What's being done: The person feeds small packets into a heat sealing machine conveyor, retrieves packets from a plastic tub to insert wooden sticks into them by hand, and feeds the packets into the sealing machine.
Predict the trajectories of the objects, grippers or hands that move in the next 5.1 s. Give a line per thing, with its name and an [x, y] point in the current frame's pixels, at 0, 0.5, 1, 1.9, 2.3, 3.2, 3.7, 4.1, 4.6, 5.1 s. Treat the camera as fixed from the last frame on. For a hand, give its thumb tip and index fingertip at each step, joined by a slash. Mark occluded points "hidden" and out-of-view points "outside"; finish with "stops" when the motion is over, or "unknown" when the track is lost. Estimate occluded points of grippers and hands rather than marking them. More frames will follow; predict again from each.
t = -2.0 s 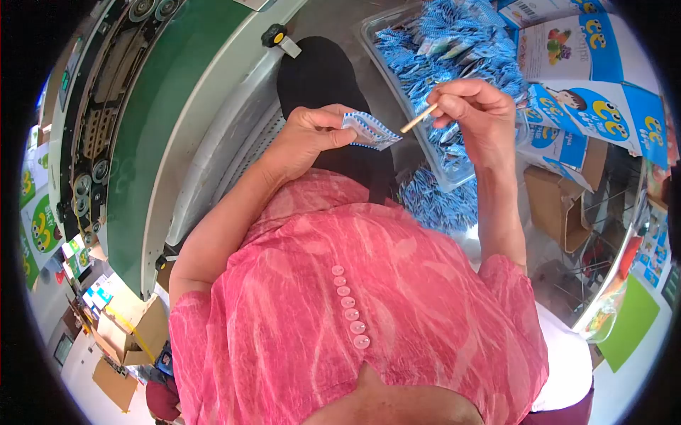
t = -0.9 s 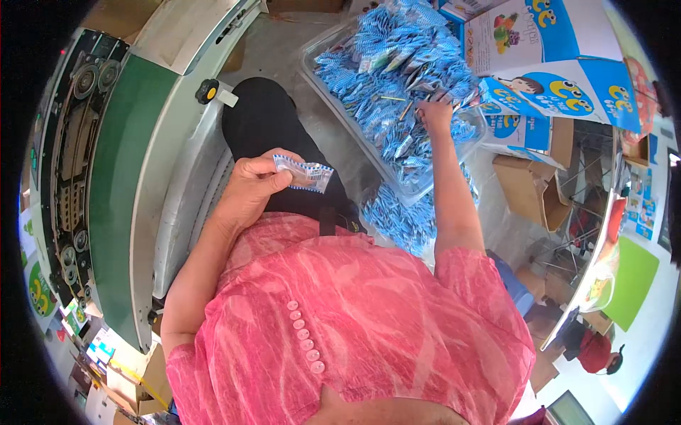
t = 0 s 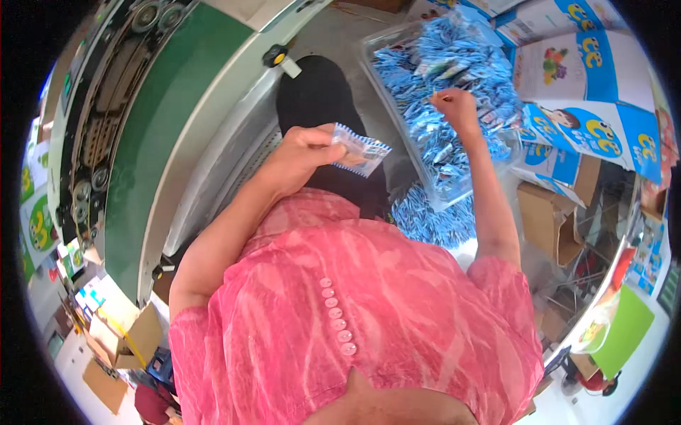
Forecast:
clear-backed blue-edged packet: [360, 151] [322, 174] [266, 195] [138, 269] [106, 317] [61, 273] hidden [77, 85] [75, 125] [53, 185]
thin pale sticks: hidden [373, 126] [335, 135] hidden hidden hidden hidden hidden hidden hidden
left hand: [343, 148]/[353, 149] [333, 154]/[339, 149] [317, 161]/[321, 153] [286, 163]/[297, 158] [179, 182]/[190, 166] unknown
right hand: [434, 99]/[436, 102] [366, 129]/[371, 132] [321, 148]/[326, 146] [261, 159]/[249, 139] [248, 147]/[237, 119] [224, 104]/[226, 95] [200, 15]/[208, 21] [199, 8]/[205, 9] [161, 54]/[172, 55] [430, 113]/[433, 109]

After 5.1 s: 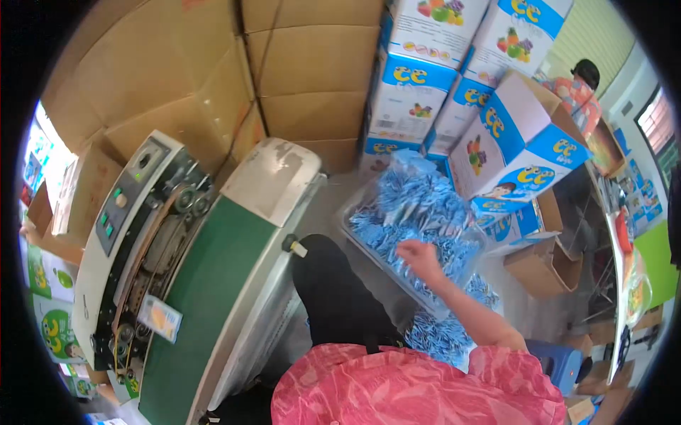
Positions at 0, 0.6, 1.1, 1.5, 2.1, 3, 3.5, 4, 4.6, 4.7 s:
stack of blue packets: hidden hidden hidden hidden [467, 236] [460, 254] [405, 208] [277, 146] [211, 207] [191, 254]
left hand: [92, 379]/[83, 313] [341, 282]/[284, 226] [423, 312]/[425, 283] [414, 320]/[419, 299] [392, 308]/[397, 299] [461, 273]/[458, 246] [412, 217]/[398, 193] [289, 156]/[269, 137] [251, 233]/[219, 198] [230, 277]/[202, 244]
right hand: [400, 253]/[401, 248] [459, 213]/[480, 207] [465, 217]/[475, 213] [468, 222]/[477, 218] [479, 231]/[486, 221] [458, 250]/[442, 230] [416, 218]/[415, 191] [282, 160]/[281, 140] [233, 204]/[219, 182] [213, 227]/[203, 204]

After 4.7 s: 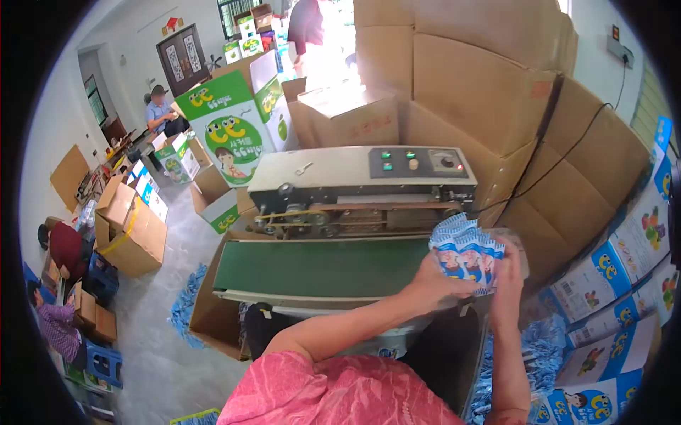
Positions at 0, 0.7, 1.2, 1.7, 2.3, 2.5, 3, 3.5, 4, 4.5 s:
stack of blue packets: [466, 255] [374, 260] [382, 258] [367, 260] [379, 262] [383, 263] [383, 264] [382, 260] stops
small blue printed packet: hidden [403, 260] [447, 253] [467, 234] [390, 230] [390, 230] [390, 230] [390, 230] hidden hidden
small blue printed packet: hidden hidden hidden hidden hidden hidden [468, 233] [397, 232] stops
small blue printed packet: hidden hidden hidden hidden hidden hidden hidden hidden [425, 253] [453, 232]
left hand: [476, 287]/[474, 257] [392, 283]/[386, 261] [406, 276]/[395, 258] [390, 284]/[386, 258] [396, 286]/[390, 257] [401, 288]/[395, 259] [401, 287]/[394, 259] [400, 283]/[394, 257] [404, 277]/[395, 256] [400, 275]/[391, 256]
right hand: [497, 260]/[498, 243] [405, 276]/[405, 268] [437, 266]/[435, 261] [469, 239]/[466, 243] [415, 263]/[410, 259] [414, 273]/[408, 269] [467, 243]/[467, 243] [412, 268]/[411, 263] [434, 267]/[432, 266] [464, 237]/[464, 239]

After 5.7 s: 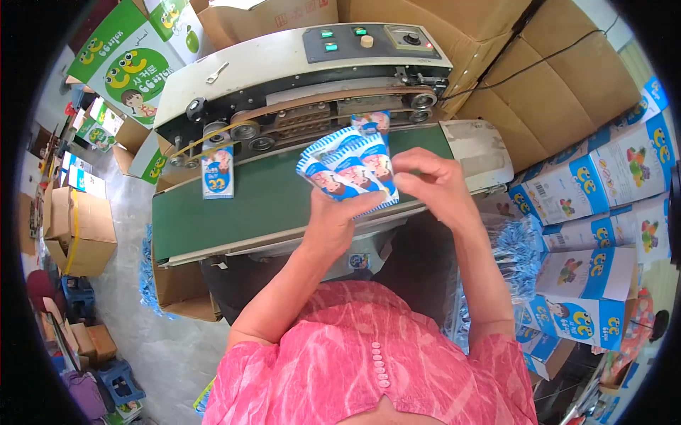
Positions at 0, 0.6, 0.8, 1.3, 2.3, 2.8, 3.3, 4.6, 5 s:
stack of blue packets: [349, 170] [345, 172] [346, 174] [353, 174] [342, 171] [357, 171] [346, 169] [349, 177] [376, 167]
small blue printed packet: hidden [459, 139] [441, 127] [354, 128] [354, 128] hidden hidden hidden hidden
small blue printed packet: hidden hidden hidden [394, 153] [389, 134] [389, 134] [389, 134] hidden hidden
small blue printed packet: hidden hidden hidden hidden hidden [408, 154] [427, 127] [206, 177] [206, 177]
small blue printed packet: hidden hidden hidden hidden hidden hidden [382, 165] [348, 133] [348, 133]
left hand: [380, 196]/[364, 162] [381, 194]/[368, 167] [378, 195]/[363, 166] [383, 195]/[374, 165] [367, 184]/[357, 157] [382, 187]/[373, 164] [373, 187]/[363, 163] [379, 182]/[374, 163] [400, 181]/[397, 164]
right hand: [398, 173]/[395, 161] [456, 150]/[454, 146] [442, 132]/[439, 135] [402, 174]/[398, 174] [423, 149]/[424, 143] [418, 170]/[412, 169] [436, 132]/[432, 133] [435, 165]/[429, 163] [439, 163]/[433, 169]

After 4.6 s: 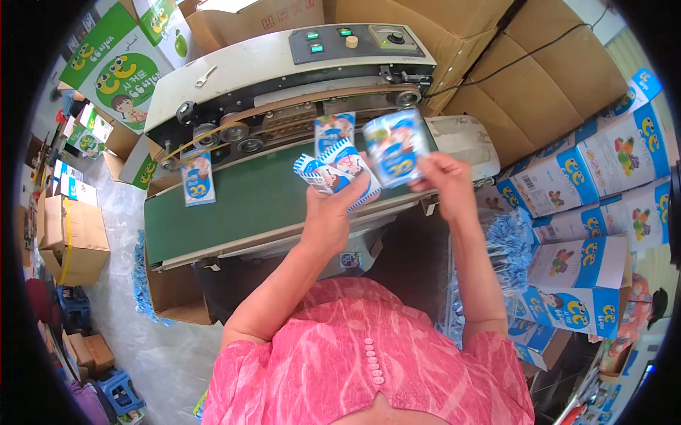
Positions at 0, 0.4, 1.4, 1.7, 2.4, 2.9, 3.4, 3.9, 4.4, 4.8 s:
stack of blue packets: [336, 174] [362, 164] [342, 175] [341, 173] [322, 171] [347, 168] hidden hidden hidden hidden
clear-backed packet of colored sticks: hidden [416, 141] [339, 135] [339, 135] [339, 135] [339, 135] hidden hidden hidden hidden
small blue printed packet: [396, 149] [395, 155] [388, 160] [428, 125] [315, 140] [315, 140] [315, 140] hidden hidden hidden
small blue printed packet: hidden hidden hidden hidden [416, 143] [400, 130] [234, 186] [234, 186] [234, 186] hidden
small blue printed packet: hidden hidden hidden hidden [323, 172] [347, 170] [394, 172] [439, 128] [390, 153] [390, 153]
left hand: [365, 178]/[360, 159] [386, 177]/[382, 160] [370, 184]/[363, 167] [367, 181]/[362, 169] [359, 172]/[357, 162] [365, 183]/[365, 175] [391, 191]/[390, 177] [392, 190]/[387, 175] [406, 227]/[406, 216] [437, 278]/[440, 272]
right hand: [420, 160]/[414, 158] [424, 157]/[418, 164] [400, 181]/[394, 177] [435, 132]/[431, 134] [428, 158]/[423, 159] [418, 135]/[415, 135] [399, 188]/[394, 179] [446, 142]/[442, 142] [471, 177]/[465, 176] [520, 283]/[525, 270]

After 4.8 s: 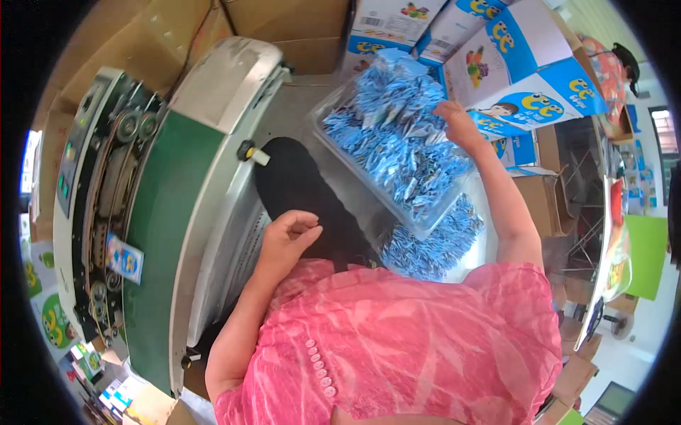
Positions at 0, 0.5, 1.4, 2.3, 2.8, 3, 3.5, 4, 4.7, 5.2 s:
stack of blue-edged packets: hidden hidden [429, 131] [223, 70] [192, 60] [175, 80] [201, 257] [206, 276] [204, 273] [234, 271]
clear-backed blue-edged packet: hidden hidden hidden hidden hidden hidden hidden [198, 261] [246, 194] hidden
left hand: [316, 231]/[315, 222] [331, 210]/[329, 201] [332, 196]/[327, 190] [262, 87]/[190, 48] [220, 76]/[180, 54] [211, 89]/[164, 67] [206, 262]/[186, 218] [204, 288]/[207, 255] [214, 282]/[209, 251] [242, 294]/[238, 266]
right hand: [444, 126]/[437, 109] [456, 137]/[450, 113] [451, 135]/[440, 120] [218, 67]/[161, 26] [207, 81]/[199, 32] [193, 86]/[203, 31] [214, 264]/[199, 226] [208, 273]/[206, 237] [247, 178]/[227, 178] [271, 270]/[257, 239]

